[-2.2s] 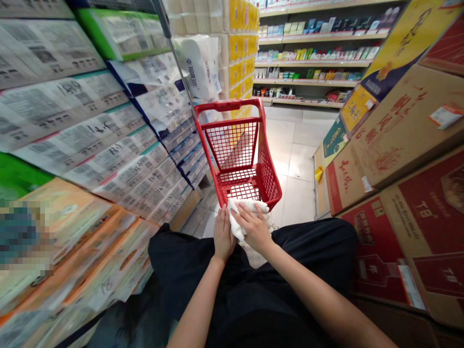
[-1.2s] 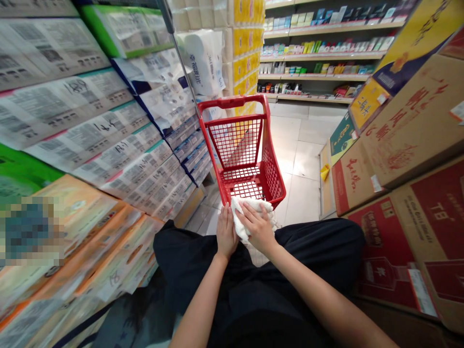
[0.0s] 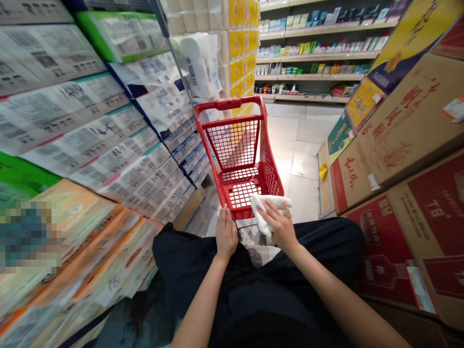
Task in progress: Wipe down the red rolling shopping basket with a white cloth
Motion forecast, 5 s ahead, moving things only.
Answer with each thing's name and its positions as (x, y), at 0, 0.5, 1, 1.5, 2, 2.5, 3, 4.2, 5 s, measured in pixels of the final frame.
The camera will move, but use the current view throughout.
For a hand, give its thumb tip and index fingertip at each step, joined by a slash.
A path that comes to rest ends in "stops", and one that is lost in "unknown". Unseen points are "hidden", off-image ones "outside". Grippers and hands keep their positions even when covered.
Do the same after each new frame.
red rolling shopping basket: (241, 159) (240, 160) (241, 161) (240, 160) (240, 161) (241, 160) (239, 160) (243, 158) (253, 144)
white cloth: (268, 211) (254, 214) (287, 203) (248, 215) (285, 203) (246, 215) (285, 201) (283, 198) (238, 185)
left hand: (234, 224)/(228, 210) (235, 225)/(228, 210) (234, 224)/(229, 210) (237, 224)/(227, 210) (234, 224)/(229, 210) (237, 225)/(227, 210) (234, 224)/(228, 209) (238, 219)/(232, 203) (222, 181)/(223, 173)
right hand: (269, 221)/(257, 207) (250, 226)/(238, 208) (285, 214)/(274, 200) (241, 225)/(231, 208) (284, 212)/(274, 200) (239, 224)/(229, 209) (287, 210)/(276, 199) (280, 204)/(272, 196) (230, 192)/(224, 182)

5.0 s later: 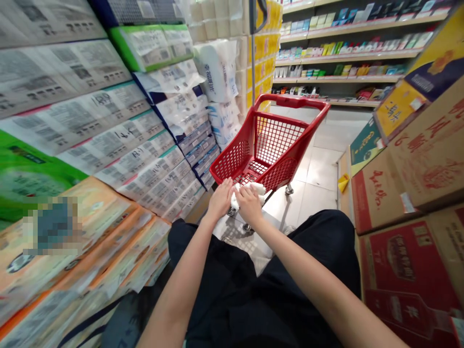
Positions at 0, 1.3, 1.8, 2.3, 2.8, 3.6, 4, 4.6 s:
red rolling shopping basket: (265, 152) (263, 173) (260, 179) (257, 178) stops
white cloth: (247, 193) (232, 211) (245, 215) (264, 203) (221, 226) (268, 202) (223, 226) (268, 202)
left hand: (231, 188)/(232, 180) (205, 215)/(205, 201) (206, 239)/(205, 221) (208, 236)/(206, 219) (213, 236)/(206, 220) (209, 235)/(205, 219) (213, 236)/(206, 220) (209, 236)/(205, 220)
right hand: (238, 200)/(233, 189) (232, 217)/(220, 208) (239, 225)/(230, 211) (260, 212)/(250, 200) (213, 237)/(204, 223) (263, 211)/(254, 197) (215, 239)/(205, 225) (261, 210)/(253, 195)

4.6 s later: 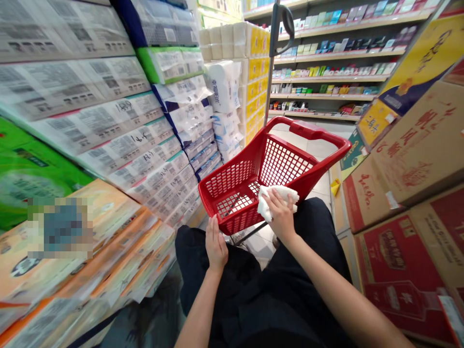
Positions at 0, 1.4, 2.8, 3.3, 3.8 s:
white cloth: (276, 200) (233, 223) (282, 196) (235, 222) (277, 199)
right hand: (269, 208)/(261, 195) (224, 237)/(218, 224) (274, 205)/(268, 193) (227, 234)/(220, 220) (272, 208)/(265, 196)

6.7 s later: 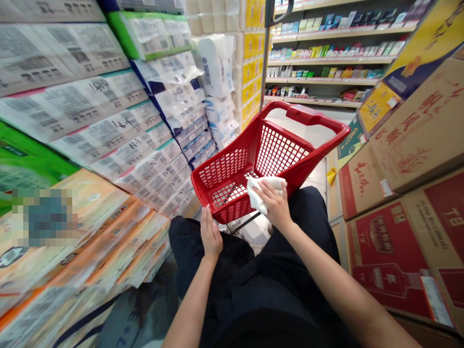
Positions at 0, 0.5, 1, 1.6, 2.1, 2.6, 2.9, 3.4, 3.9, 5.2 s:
white cloth: (264, 191) (230, 211) (265, 191) (226, 213) (272, 187) (228, 211) (264, 191) (228, 212) (267, 189) (235, 208)
right hand: (259, 202)/(250, 189) (223, 223)/(216, 208) (260, 201)/(251, 188) (218, 226)/(210, 212) (266, 195)/(259, 183) (220, 225)/(211, 212) (258, 200)/(250, 188) (220, 224)/(213, 209) (262, 198)/(253, 186) (229, 217)/(221, 203)

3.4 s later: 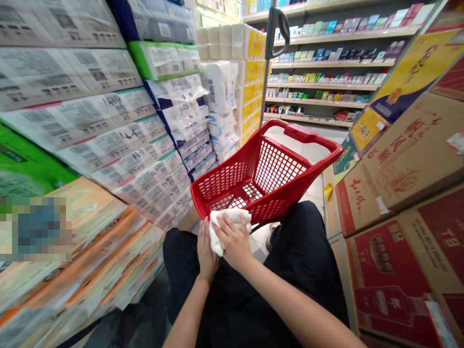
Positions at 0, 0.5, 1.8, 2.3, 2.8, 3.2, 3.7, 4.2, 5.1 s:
white cloth: (227, 226) (267, 204) (235, 222) (261, 207) (226, 226) (251, 212) (231, 224) (265, 204) (267, 204)
right hand: (219, 239)/(212, 223) (261, 213)/(253, 200) (228, 232)/(220, 217) (256, 217)/(248, 203) (219, 239)/(212, 223) (247, 222)/(239, 209) (221, 235)/(215, 220) (257, 214)/(250, 202) (261, 214)/(253, 200)

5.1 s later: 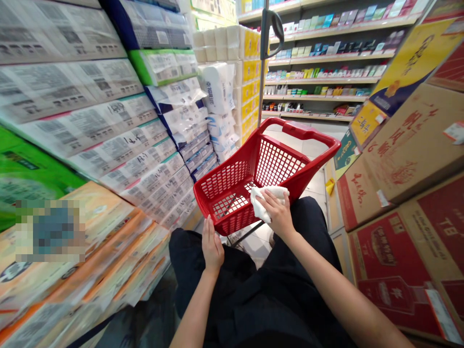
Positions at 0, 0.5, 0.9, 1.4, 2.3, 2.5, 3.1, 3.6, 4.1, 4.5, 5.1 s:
white cloth: (268, 201) (229, 222) (267, 200) (228, 223) (228, 224) (245, 212) (228, 224) (262, 204) (228, 224) (264, 203) (229, 223)
right hand: (262, 210)/(253, 197) (225, 234)/(215, 222) (261, 209)/(254, 196) (225, 236)/(215, 224) (219, 238)/(212, 224) (244, 223)/(235, 211) (222, 236)/(215, 222) (258, 214)/(249, 202) (220, 237)/(212, 224) (258, 213)/(250, 201) (224, 237)/(214, 223)

